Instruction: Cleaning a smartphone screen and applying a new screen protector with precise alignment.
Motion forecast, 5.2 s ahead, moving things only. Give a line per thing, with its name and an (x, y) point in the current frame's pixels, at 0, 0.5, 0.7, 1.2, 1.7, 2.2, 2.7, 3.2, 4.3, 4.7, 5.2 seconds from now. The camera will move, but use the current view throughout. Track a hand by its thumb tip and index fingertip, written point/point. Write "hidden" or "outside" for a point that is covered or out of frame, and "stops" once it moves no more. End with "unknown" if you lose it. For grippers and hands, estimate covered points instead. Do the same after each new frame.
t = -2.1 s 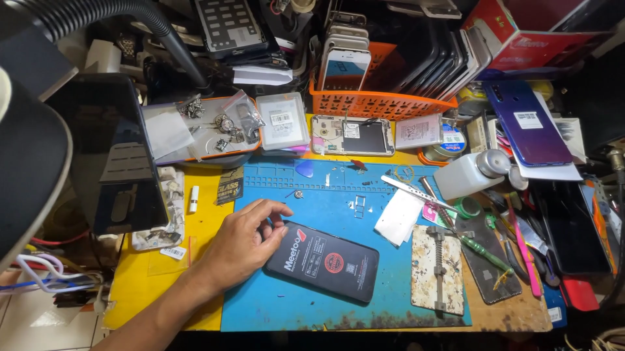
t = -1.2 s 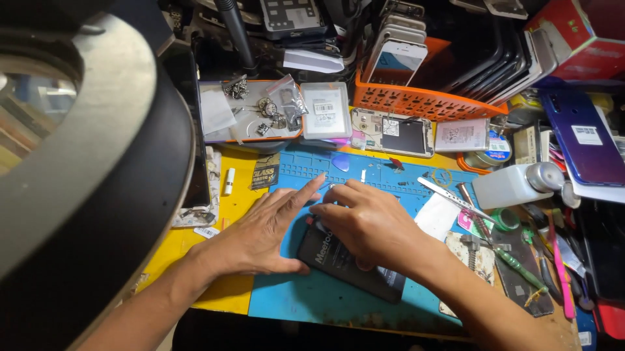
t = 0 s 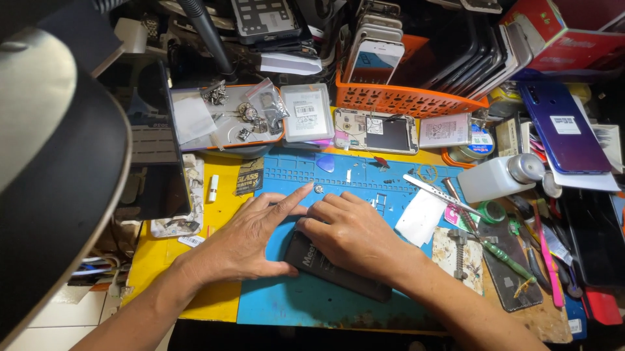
black smartphone: (337, 265) (340, 264) (340, 263) (341, 264) (340, 264) (338, 263) (339, 264) (333, 258) (324, 256) (331, 256) (342, 253)
clear Meetoo printed screen film: (330, 266) (329, 264) (329, 263) (330, 264) (329, 265) (328, 265) (328, 265) (327, 258) (323, 258) (343, 262) (420, 281)
right hand: (308, 227)/(314, 230) (311, 226)/(319, 232) (310, 227)/(320, 234) (311, 229)/(315, 234) (313, 231)/(315, 233) (311, 232)/(316, 233) (309, 234)/(309, 232) (325, 242)/(322, 241) (330, 252)/(331, 256) (366, 262)/(359, 262) (478, 283)/(468, 276)

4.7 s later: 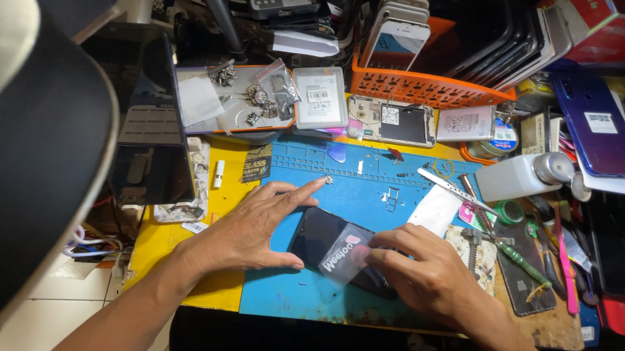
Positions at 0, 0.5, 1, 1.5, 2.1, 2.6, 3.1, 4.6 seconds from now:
clear Meetoo printed screen film: (352, 257) (428, 280) (590, 281) (580, 264) stops
pink and green wipe packets: (475, 215) (475, 215) (475, 215) (475, 215) (475, 215) (471, 212) (484, 211) (304, 157)
left hand: (302, 272)/(322, 180) (302, 270)/(323, 180) (297, 272)/(318, 185) (296, 276)/(314, 192) (306, 274)/(324, 192) (325, 272)/(342, 197) (421, 221)/(430, 179) (314, 154)/(323, 161)
right hand: (378, 259)/(370, 260) (494, 287)/(484, 279) outside (495, 223)/(492, 209) (524, 219)/(525, 223) (488, 222)/(488, 212) (517, 222)/(514, 208) (368, 198)/(370, 197)

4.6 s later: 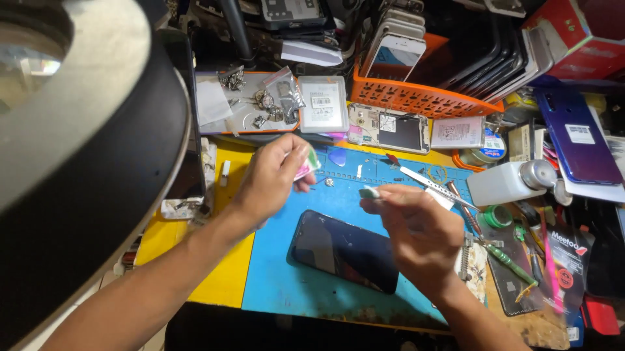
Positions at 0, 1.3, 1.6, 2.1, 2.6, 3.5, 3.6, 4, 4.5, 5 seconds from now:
pink and green wipe packets: (307, 163) (290, 181) stops
small white cleaning wipe: (369, 193) (393, 235) (401, 247) (392, 246) (345, 223) (298, 220) (295, 240) (304, 202) (364, 232) (318, 216)
left hand: (316, 160)/(325, 166) (301, 236)/(298, 188) (301, 275)/(314, 200) (296, 270)/(311, 197) (297, 271)/(313, 196) (301, 267)/(307, 185) stops
right hand: (369, 201)/(370, 199) (395, 240)/(400, 247) (409, 250)/(403, 247) (397, 246)/(402, 250) (346, 225)/(356, 224) (301, 222)/(315, 210) (296, 238)/(313, 211) (306, 207)/(317, 205) (367, 232)/(372, 232) (313, 218)/(328, 217)

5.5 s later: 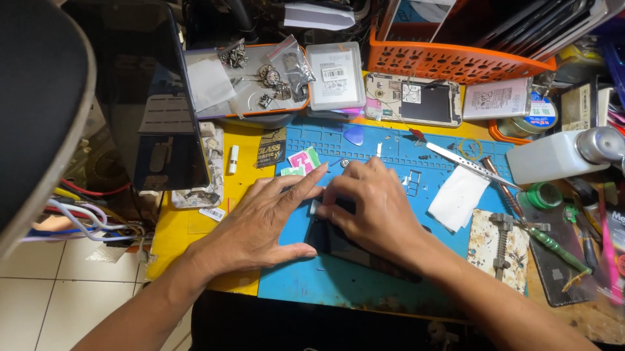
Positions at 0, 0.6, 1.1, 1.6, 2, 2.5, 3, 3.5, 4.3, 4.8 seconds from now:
black smartphone: (361, 246) (357, 235) (370, 233) (369, 233) (369, 233) (365, 239) (360, 229) (364, 233) (364, 244) (368, 232)
small white cleaning wipe: (315, 208) (349, 262) (421, 265) (419, 214) (422, 227) (309, 203) (375, 261) (315, 239) (306, 221) (425, 260)
right hand: (312, 219)/(324, 206) (351, 269)/(369, 261) (425, 276)/(438, 274) (421, 227)/(437, 226) (432, 228)/(439, 230) (315, 206)/(325, 196) (378, 268)/(396, 254) (322, 247)/(341, 234) (312, 228)/(331, 219) (425, 265)/(433, 256)

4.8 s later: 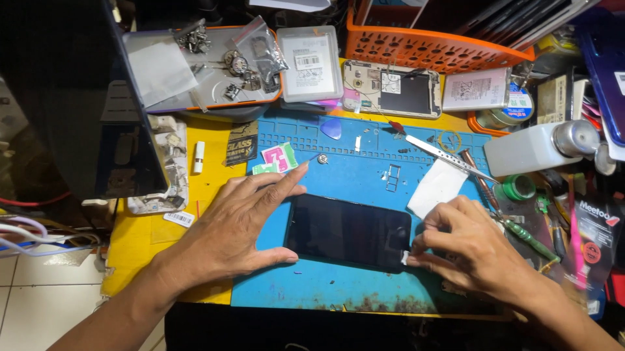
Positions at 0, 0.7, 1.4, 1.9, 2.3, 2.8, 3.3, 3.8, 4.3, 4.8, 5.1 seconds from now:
small white cleaning wipe: (405, 257) (279, 220) (291, 192) (288, 204) (280, 222) (291, 196) (295, 189) (333, 197) (386, 204) (392, 206) (338, 196)
right hand: (405, 262)/(414, 253) (283, 216)/(296, 205) (294, 196)/(305, 190) (286, 212)/(298, 210) (287, 208)/(298, 202) (295, 193)/(303, 191) (300, 189)/(309, 190) (335, 195)/(342, 196) (382, 205)/(389, 208) (387, 205)/(392, 212) (348, 197)/(354, 200)

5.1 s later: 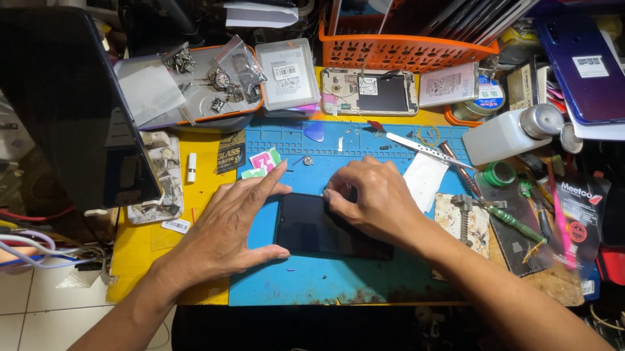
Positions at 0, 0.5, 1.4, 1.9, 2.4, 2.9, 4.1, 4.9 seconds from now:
small white cleaning wipe: (326, 194) (406, 201) (386, 253) (307, 255) (292, 252) (385, 256) (452, 151) hidden
left hand: (288, 258)/(282, 166) (288, 256)/(284, 165) (288, 255)/(285, 165) (289, 270)/(287, 169) (290, 267)/(288, 169) (290, 258)/(287, 169) (287, 259)/(287, 168) (252, 190)/(246, 149)
right hand: (336, 194)/(342, 197) (406, 203)/(411, 208) (390, 258)/(403, 252) (307, 250)/(325, 244) (291, 250)/(308, 246) (385, 259)/(401, 256) (451, 151)/(457, 151) (423, 211)/(430, 194)

